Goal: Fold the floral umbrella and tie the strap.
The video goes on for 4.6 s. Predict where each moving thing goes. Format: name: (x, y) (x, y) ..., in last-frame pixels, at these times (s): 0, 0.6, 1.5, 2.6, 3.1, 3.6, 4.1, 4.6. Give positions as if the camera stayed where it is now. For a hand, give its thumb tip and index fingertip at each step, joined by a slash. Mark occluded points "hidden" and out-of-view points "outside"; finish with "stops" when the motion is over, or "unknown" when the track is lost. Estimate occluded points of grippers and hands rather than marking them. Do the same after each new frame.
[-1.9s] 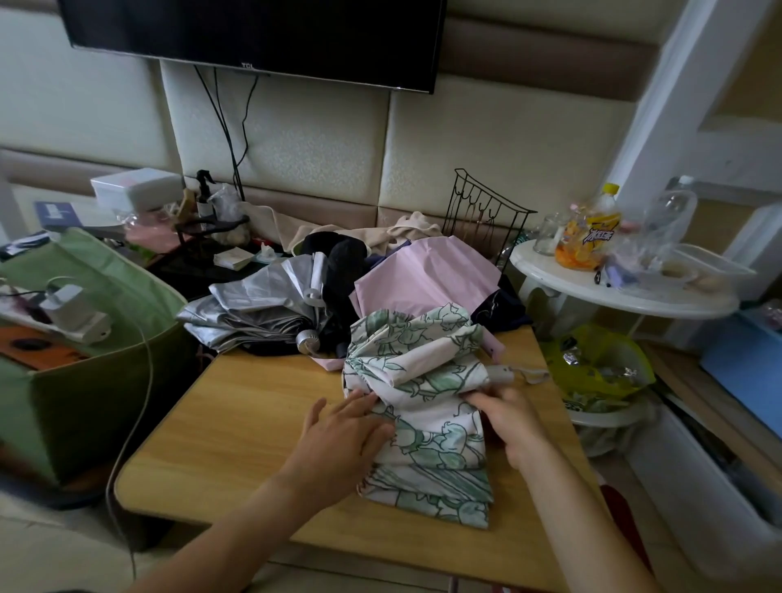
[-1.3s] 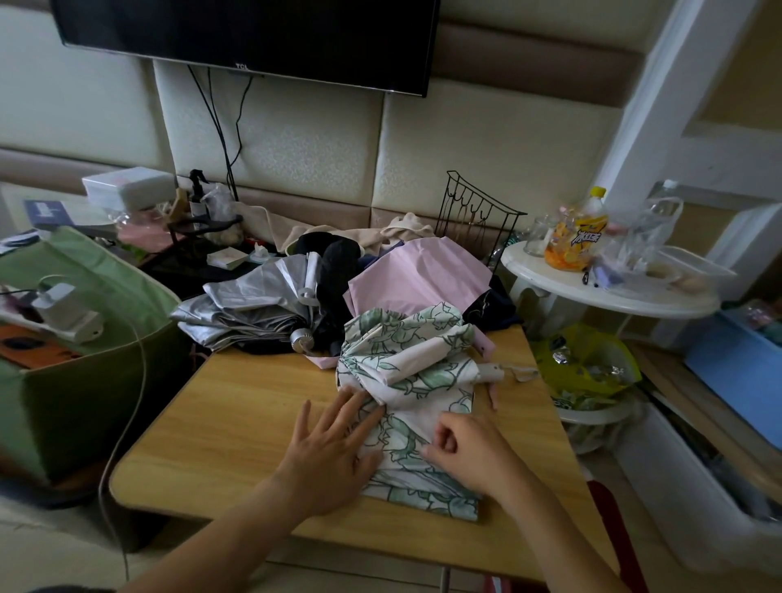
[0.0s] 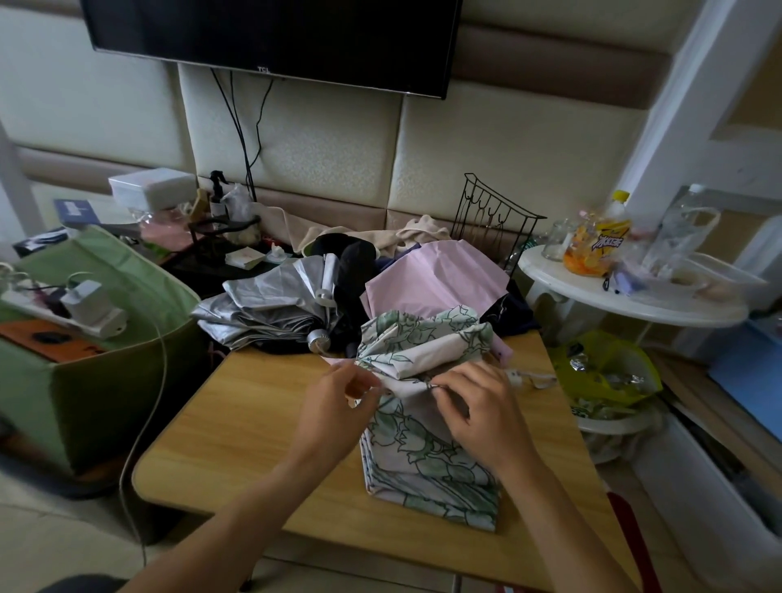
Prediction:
left hand: (378, 388)/(379, 383) (381, 390)/(388, 387) (381, 385)/(381, 392) (379, 427)/(360, 373) (376, 416)/(384, 417) (381, 394)/(388, 378) (400, 398)/(398, 402) (384, 391)/(383, 403)
right hand: (439, 386)/(436, 385) (436, 384)/(432, 384) (449, 405)/(442, 396) (457, 449)/(438, 449) (445, 396)/(435, 373) (443, 379)/(431, 373) (444, 382)/(432, 378) (484, 378)/(488, 391)

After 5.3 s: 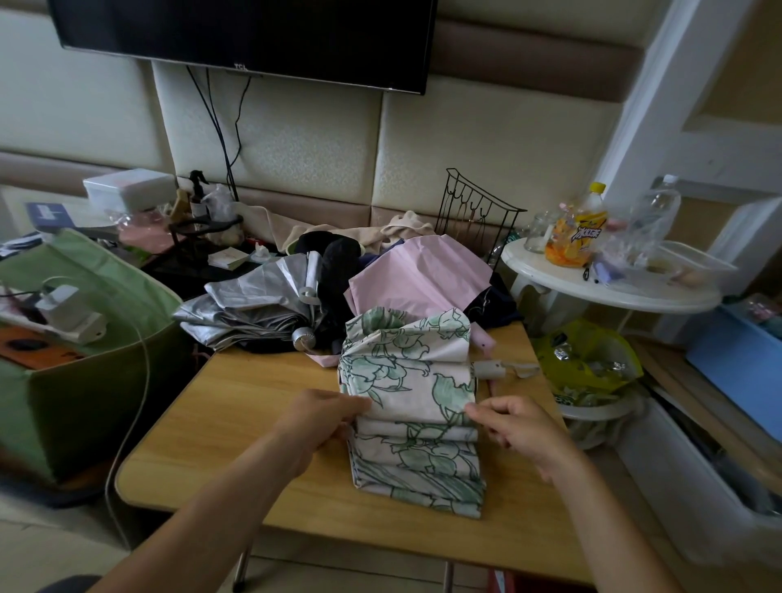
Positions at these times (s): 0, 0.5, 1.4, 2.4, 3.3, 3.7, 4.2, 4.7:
left hand: (369, 401)/(363, 410) (400, 428)/(402, 405) (370, 368)/(360, 341) (374, 390)/(355, 381) (392, 418)/(390, 396) (376, 414)/(370, 422) (362, 335)/(361, 346) (359, 316)/(347, 308)
right hand: (464, 406)/(461, 418) (451, 420)/(463, 428) (446, 406)/(441, 369) (471, 401)/(473, 373) (440, 423)/(470, 409) (385, 383)/(391, 350) (385, 386)/(392, 350) (384, 394)/(393, 358)

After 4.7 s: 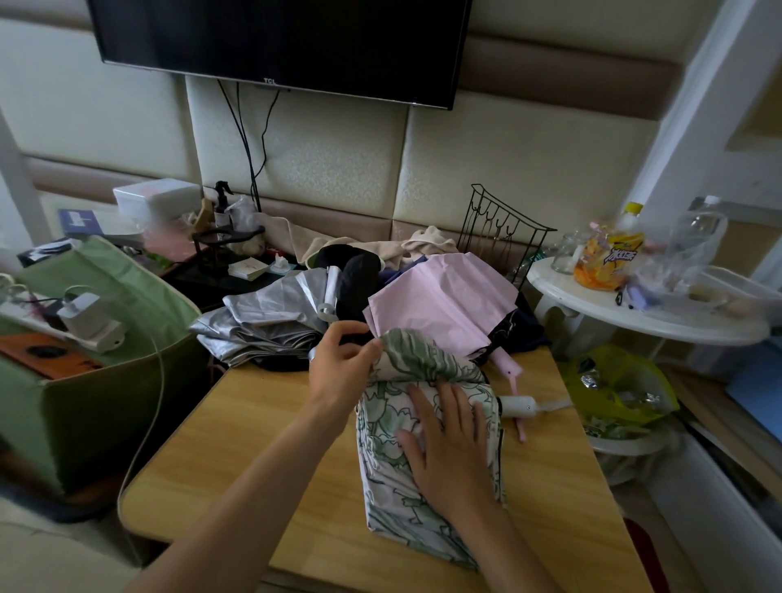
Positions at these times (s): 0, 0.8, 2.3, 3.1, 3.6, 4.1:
green and white floral umbrella: (426, 435) (429, 441) (436, 456) stops
left hand: (379, 339)/(367, 330) (381, 370)/(381, 369) (388, 422)/(398, 406) (398, 426)/(386, 437) (390, 440)/(389, 432) (440, 433)/(445, 405)
right hand: (403, 423)/(413, 384) (405, 426)/(414, 387) (469, 402)/(487, 419) (475, 459)/(492, 454) (456, 420)/(460, 428) (457, 416)/(452, 405)

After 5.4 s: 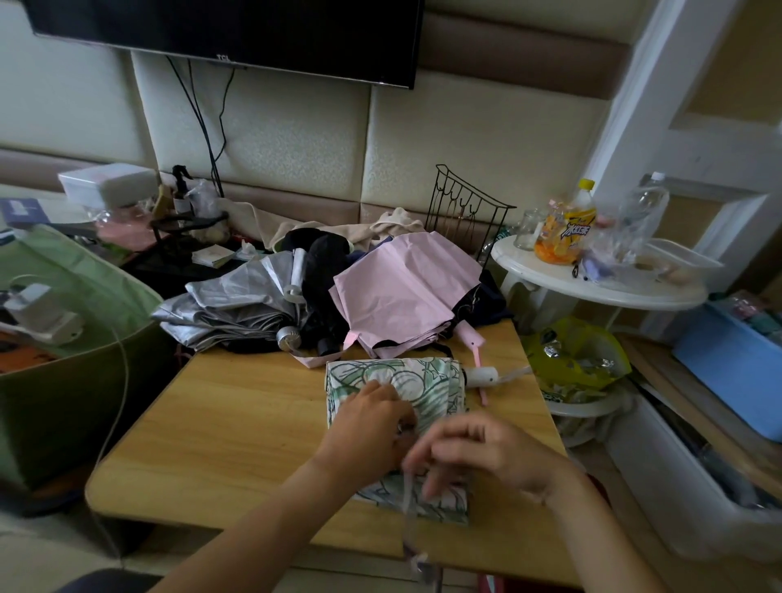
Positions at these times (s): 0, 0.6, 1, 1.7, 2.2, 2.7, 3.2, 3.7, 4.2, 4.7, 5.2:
left hand: (421, 426)/(418, 416) (404, 405)/(405, 422) (388, 367)/(386, 359) (378, 405)/(393, 363) (370, 416)/(384, 382) (378, 425)/(388, 398) (393, 432)/(377, 378) (385, 431)/(385, 384) (383, 434)/(380, 390) (360, 421)/(375, 395) (374, 441)/(357, 384)
right hand: (431, 447)/(411, 456) (393, 371)/(390, 357) (410, 388)/(393, 371) (403, 413)/(390, 377) (402, 412)/(395, 377) (425, 416)/(414, 391) (431, 409)/(420, 391) (432, 420)/(426, 381) (453, 424)/(437, 404) (434, 420)/(430, 388) (436, 419)/(442, 399)

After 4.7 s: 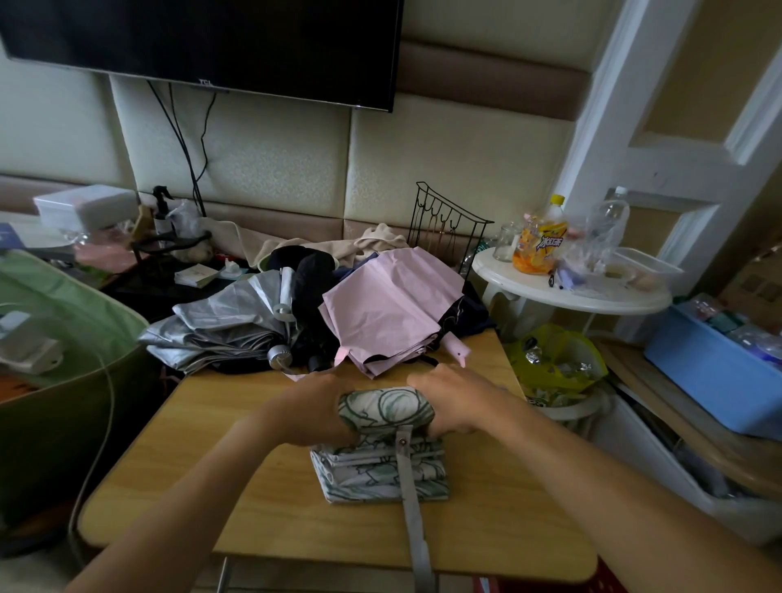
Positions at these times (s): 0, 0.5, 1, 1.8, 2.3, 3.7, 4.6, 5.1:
green and white floral umbrella: (385, 432) (387, 433) (385, 426) (382, 436) (382, 425) (379, 395) (378, 399) (385, 407)
left hand: (356, 436)/(369, 409) (369, 454)/(350, 399) (369, 427)/(356, 398) (397, 437)/(362, 407) (371, 446)/(356, 416) (363, 422)/(350, 404) (352, 407)/(352, 394) (361, 390)/(363, 388)
right hand: (426, 431)/(421, 400) (429, 430)/(434, 410) (410, 442)/(398, 380) (417, 437)/(421, 416) (409, 441)/(398, 395) (395, 422)/(388, 361) (399, 420)/(403, 394) (396, 411)/(395, 393)

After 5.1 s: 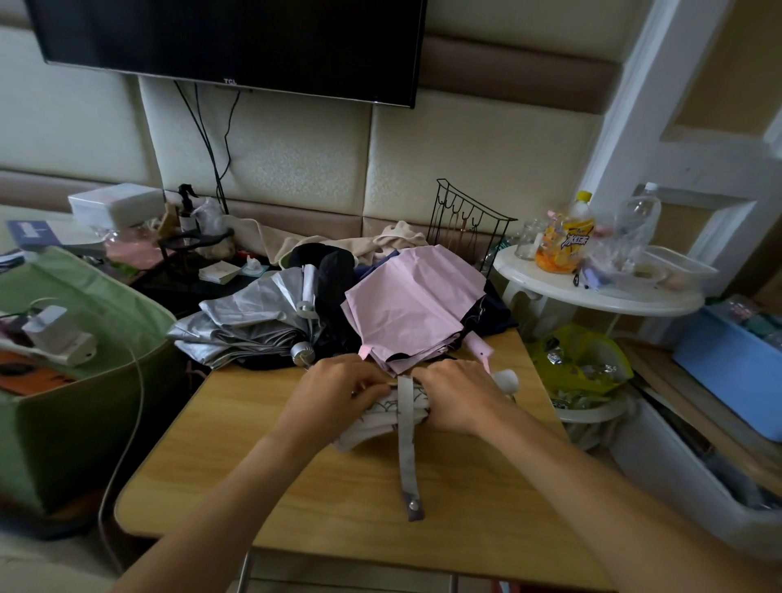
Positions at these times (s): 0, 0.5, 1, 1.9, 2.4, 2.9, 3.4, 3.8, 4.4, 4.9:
green and white floral umbrella: (409, 406) (406, 408) (403, 394) (403, 397) (388, 372) (387, 366) (378, 356) (379, 362) (394, 386) (392, 383)
left hand: (385, 388)/(388, 387) (356, 388)/(369, 391) (368, 429)/(368, 378) (365, 403)/(367, 391) (346, 385)/(347, 381) (347, 382)/(347, 381) (334, 373)/(334, 366) (348, 393)/(337, 384) (385, 446)/(379, 438) (405, 422)/(386, 402)
right hand: (419, 410)/(419, 393) (418, 410)/(419, 394) (415, 404)/(409, 374) (419, 407)/(413, 371) (403, 373)/(388, 406) (379, 379)/(369, 408) (388, 378)/(389, 418) (396, 395)/(407, 434) (408, 392)/(414, 420) (389, 374)/(382, 397)

